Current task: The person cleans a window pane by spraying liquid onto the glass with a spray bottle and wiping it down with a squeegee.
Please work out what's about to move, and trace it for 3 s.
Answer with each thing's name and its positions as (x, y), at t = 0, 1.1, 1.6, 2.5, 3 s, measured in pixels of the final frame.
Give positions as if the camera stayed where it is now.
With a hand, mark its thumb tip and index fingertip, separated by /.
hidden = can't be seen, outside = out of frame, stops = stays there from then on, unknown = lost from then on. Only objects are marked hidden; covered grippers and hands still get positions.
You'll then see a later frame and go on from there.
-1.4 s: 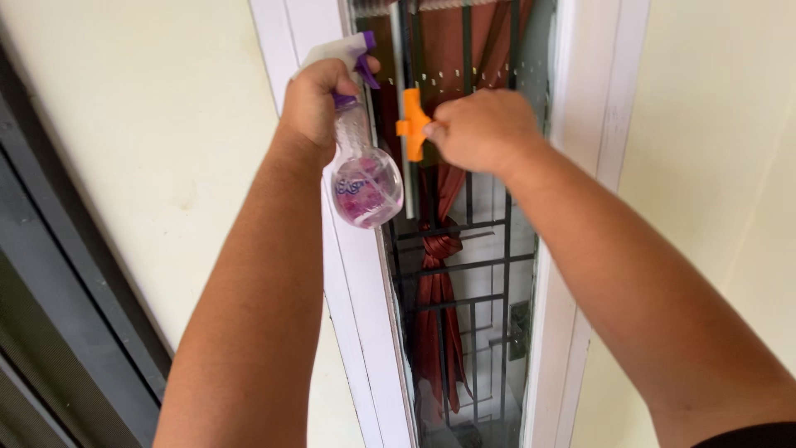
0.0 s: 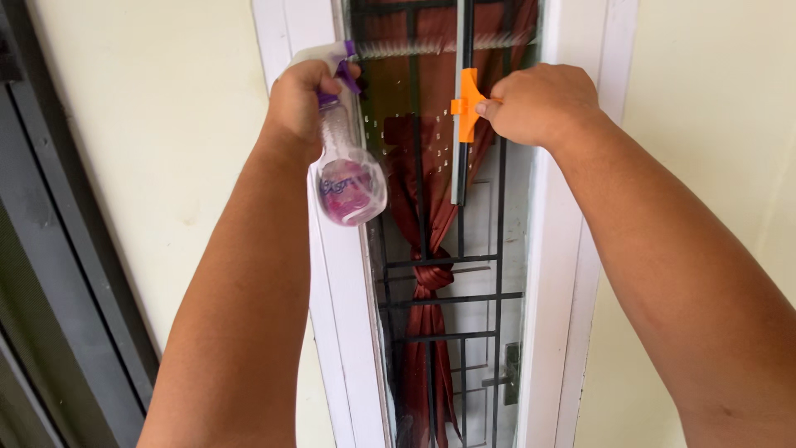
clear spray bottle with purple trigger: (343, 147) (345, 99) (329, 85) (340, 63) (331, 80)
orange squeegee: (468, 106) (405, 42) (521, 31) outside outside
left hand: (330, 82)/(351, 70) (340, 25)/(358, 19) (327, 7)/(345, 1) outside (321, 1)/outside
right hand: (485, 102)/(507, 121) (423, 40)/(442, 47) (546, 34)/(567, 46) outside outside

